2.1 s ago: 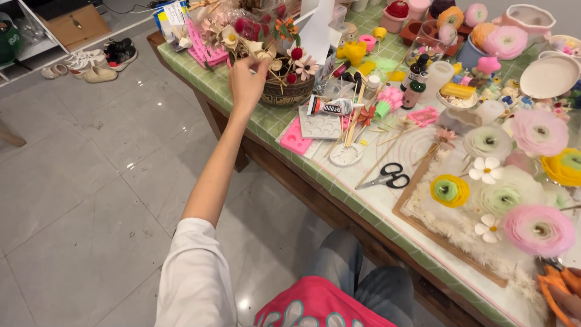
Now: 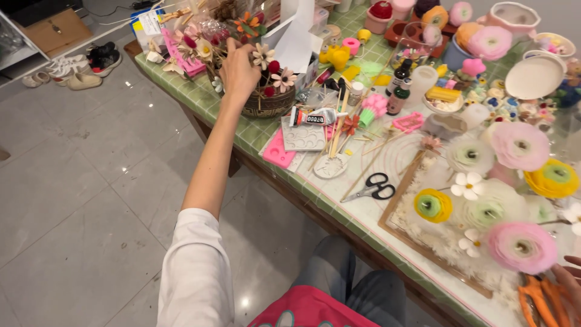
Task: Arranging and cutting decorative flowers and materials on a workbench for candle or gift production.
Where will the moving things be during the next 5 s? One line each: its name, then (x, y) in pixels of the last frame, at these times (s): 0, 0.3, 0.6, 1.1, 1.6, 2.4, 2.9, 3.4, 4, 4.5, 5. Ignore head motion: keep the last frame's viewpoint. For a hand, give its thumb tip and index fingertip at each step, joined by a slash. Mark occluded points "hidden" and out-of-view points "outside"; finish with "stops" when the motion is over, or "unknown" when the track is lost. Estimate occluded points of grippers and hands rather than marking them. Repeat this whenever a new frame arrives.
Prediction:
dark red pompom flower on a stem: (273, 66) (273, 66) (273, 66) (282, 68) (340, 109) (447, 186) (444, 185) (441, 136) (480, 131) (478, 128) (470, 128)
left hand: (254, 67)/(255, 53) (254, 72)/(255, 65) (266, 80)/(271, 72) (269, 88)/(273, 82) (302, 45)/(294, 47) (419, 175)/(426, 170) (415, 179)/(428, 173) (426, 143)/(431, 138) (457, 144)/(465, 138) stops
right hand: (553, 267)/(567, 261) (555, 269)/(565, 271) (568, 273)/(566, 273) (572, 275)/(566, 275) (566, 281)/(561, 276) stops

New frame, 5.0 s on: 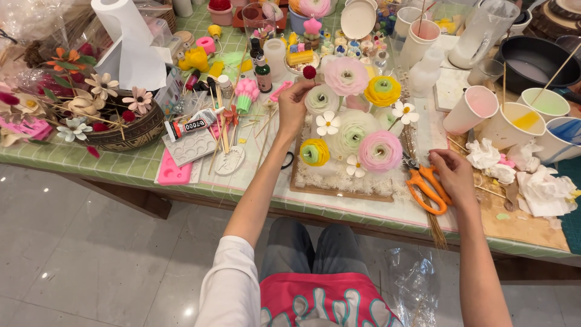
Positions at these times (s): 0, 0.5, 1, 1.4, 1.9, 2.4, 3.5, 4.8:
dark red pompom flower on a stem: (310, 72) (307, 70) (265, 85) (296, 123) (211, 101) (65, 89) (119, 78) (119, 78)
white flower with yellow center on a long stem: hidden hidden hidden hidden hidden hidden (258, 108) (308, 80)
left hand: (315, 90)/(317, 83) (313, 88)/(317, 83) (280, 100)/(282, 94) (294, 131)/(297, 125) (224, 116)/(223, 113) (94, 99)/(89, 99) (269, 133)/(259, 133) (300, 98)/(303, 95)
right hand: (433, 155)/(430, 152) (433, 155)/(430, 152) (432, 156)/(429, 153) (431, 157)/(428, 154) (429, 158)/(427, 155) (437, 158)/(437, 154) (418, 188)/(435, 170) (419, 189)/(440, 174)

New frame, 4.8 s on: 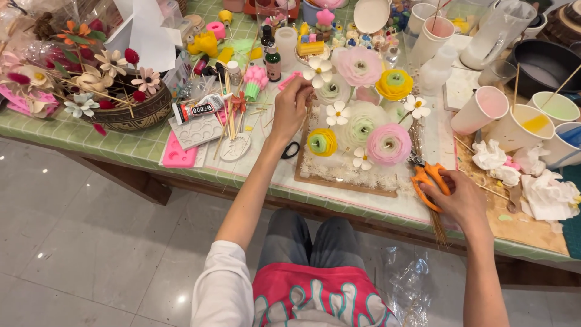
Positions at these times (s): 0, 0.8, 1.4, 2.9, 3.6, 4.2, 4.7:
white flower with yellow center on a long stem: (318, 71) (329, 60) (330, 62) (219, 53) (506, 63) (421, 66) (425, 60)
orange-handled shears: (429, 182) (428, 180) (428, 179) (455, 185) (475, 190) stops
left hand: (309, 88)/(312, 86) (316, 79)/(320, 76) (316, 80)/(320, 77) (255, 90)/(256, 87) (424, 212)/(436, 203) (405, 221)/(416, 219) (402, 224)/(414, 221)
right hand: (422, 186)/(443, 173) (422, 185)/(443, 173) (422, 185)/(442, 172) (447, 193)/(469, 180) (444, 111)/(441, 103) (407, 107)/(403, 98) (410, 108)/(405, 102)

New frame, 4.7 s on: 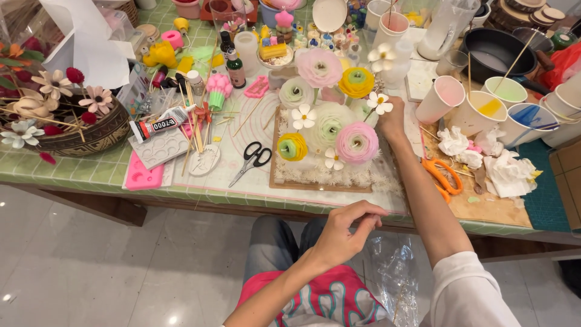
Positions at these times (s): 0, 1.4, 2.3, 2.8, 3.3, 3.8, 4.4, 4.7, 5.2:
white flower with yellow center on a long stem: (381, 56) (376, 50) (375, 55) (446, 72) (417, 126) (424, 142) (385, 214) (359, 211) (328, 192)
orange-handled shears: (438, 174) (438, 174) (438, 174) (438, 174) (438, 174) (438, 174) (438, 174) (425, 175) (468, 160)
left hand: (374, 218)/(384, 214) (372, 222)/(382, 218) (243, 153)/(246, 150) (258, 154)/(263, 151) (255, 156)/(260, 153) (237, 156)/(236, 150) (396, 207)/(402, 194) (374, 200)/(381, 190) (351, 185)/(353, 175)
right hand: (372, 103)/(367, 97) (370, 102)/(370, 98) (366, 105)/(370, 102) (385, 103)/(381, 95) (379, 129)/(377, 123) (381, 140)/(375, 134) (397, 190)/(396, 176) (427, 175)/(439, 149) (465, 166)/(476, 149)

